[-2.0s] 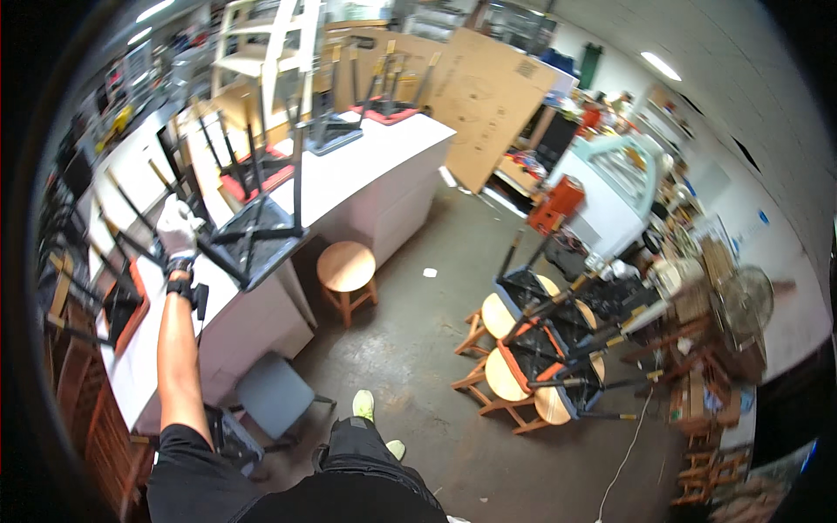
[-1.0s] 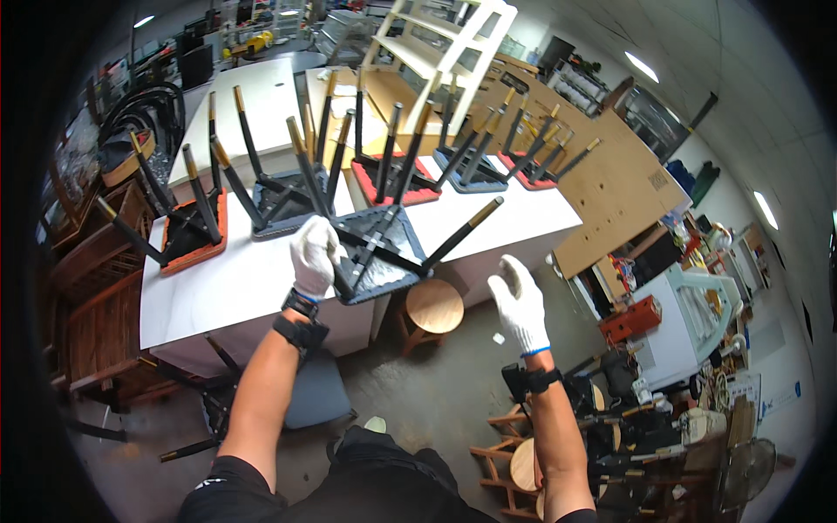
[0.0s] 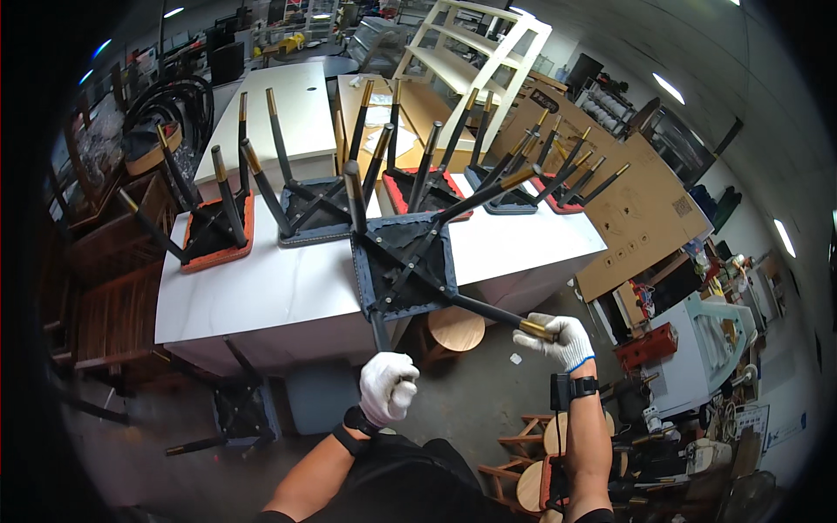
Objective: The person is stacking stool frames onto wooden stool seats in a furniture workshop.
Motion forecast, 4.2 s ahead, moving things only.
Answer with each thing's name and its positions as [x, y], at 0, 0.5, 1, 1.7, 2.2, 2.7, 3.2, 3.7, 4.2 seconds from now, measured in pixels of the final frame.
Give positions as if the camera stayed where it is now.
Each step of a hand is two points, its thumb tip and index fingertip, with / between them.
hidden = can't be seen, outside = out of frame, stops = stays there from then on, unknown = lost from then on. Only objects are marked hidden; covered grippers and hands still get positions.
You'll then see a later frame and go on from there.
blue-gray square stool with black legs: [405, 265] [419, 283] [439, 407] [336, 428] [308, 398] [312, 401] [322, 402] stops
left hand: [417, 381]/[413, 374] [400, 417]/[403, 404] [399, 490]/[403, 487] [311, 488]/[317, 493] [276, 451]/[282, 453] [275, 446]/[285, 452] [274, 440]/[280, 438] [269, 441]/[274, 440] [261, 437]/[267, 436]
right hand: [549, 330]/[533, 316] [511, 380]/[516, 382] [519, 470]/[523, 473] [421, 458]/[425, 460] [375, 425]/[377, 430] [375, 430]/[379, 437] [482, 479]/[484, 480] [452, 522]/[452, 522] [456, 514]/[455, 513]

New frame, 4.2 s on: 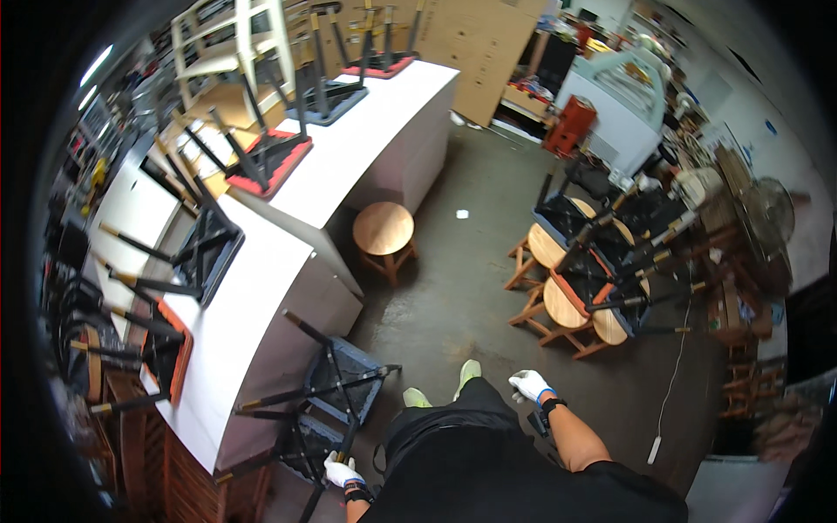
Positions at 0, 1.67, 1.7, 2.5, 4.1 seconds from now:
left hand: [328, 456]/[333, 450] [351, 334]/[343, 335] [350, 328]/[342, 328] [333, 256]/[315, 242] [372, 302]/[373, 306]
right hand: [512, 380]/[513, 380] [559, 374]/[557, 376] [559, 372]/[557, 373] [543, 315]/[542, 317] [550, 291]/[546, 293]

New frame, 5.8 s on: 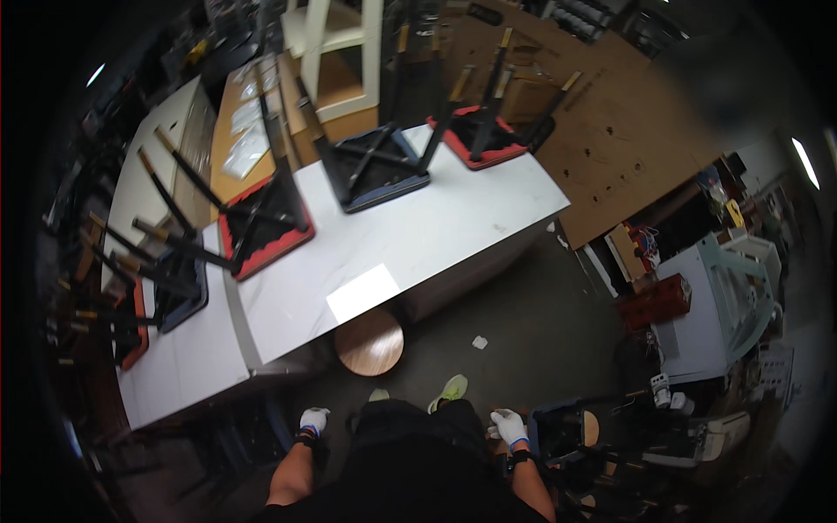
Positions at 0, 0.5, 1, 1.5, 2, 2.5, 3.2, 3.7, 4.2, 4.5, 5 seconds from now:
left hand: [328, 409]/[328, 412] [384, 335]/[381, 331] [457, 247]/[444, 226] [470, 205]/[451, 186] [479, 188]/[451, 174] [472, 179]/[454, 172] [475, 175]/[457, 173] [472, 176]/[456, 172] [472, 175]/[453, 164] [474, 175]/[452, 168] [380, 228]/[343, 230]
right hand: [493, 414]/[494, 412] [524, 362]/[522, 359] [548, 321]/[546, 319] [551, 247]/[551, 245] [531, 174]/[536, 167] [510, 138]/[511, 137] [510, 140]/[509, 140] [511, 142]/[511, 143] [509, 145]/[509, 144] [513, 141]/[511, 140] [456, 198]/[460, 180]

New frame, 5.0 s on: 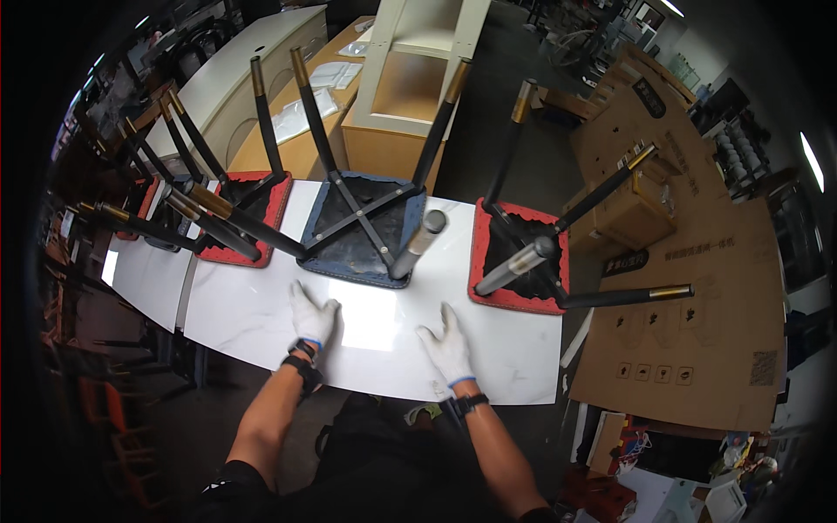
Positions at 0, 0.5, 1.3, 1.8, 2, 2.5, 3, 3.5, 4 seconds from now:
blue square stool with black legs: [362, 229] [357, 228] [391, 231] [382, 234] stops
red square stool with black legs: [243, 218] [243, 218] [243, 218] [243, 218] [243, 218] [240, 219] [255, 222] [266, 218] [272, 214]
left hand: [332, 303]/[294, 282] [314, 254]/[308, 255] [341, 269]/[334, 261] [323, 274]/[315, 262] [278, 266]/[252, 264] [263, 245]/[257, 242] [286, 251]/[279, 251] [296, 246]/[290, 240] [303, 241]/[297, 240]
right hand: [422, 329]/[450, 306] [386, 262]/[394, 259] [425, 264]/[436, 262] [386, 342]/[418, 323] [387, 358]/[423, 327] stops

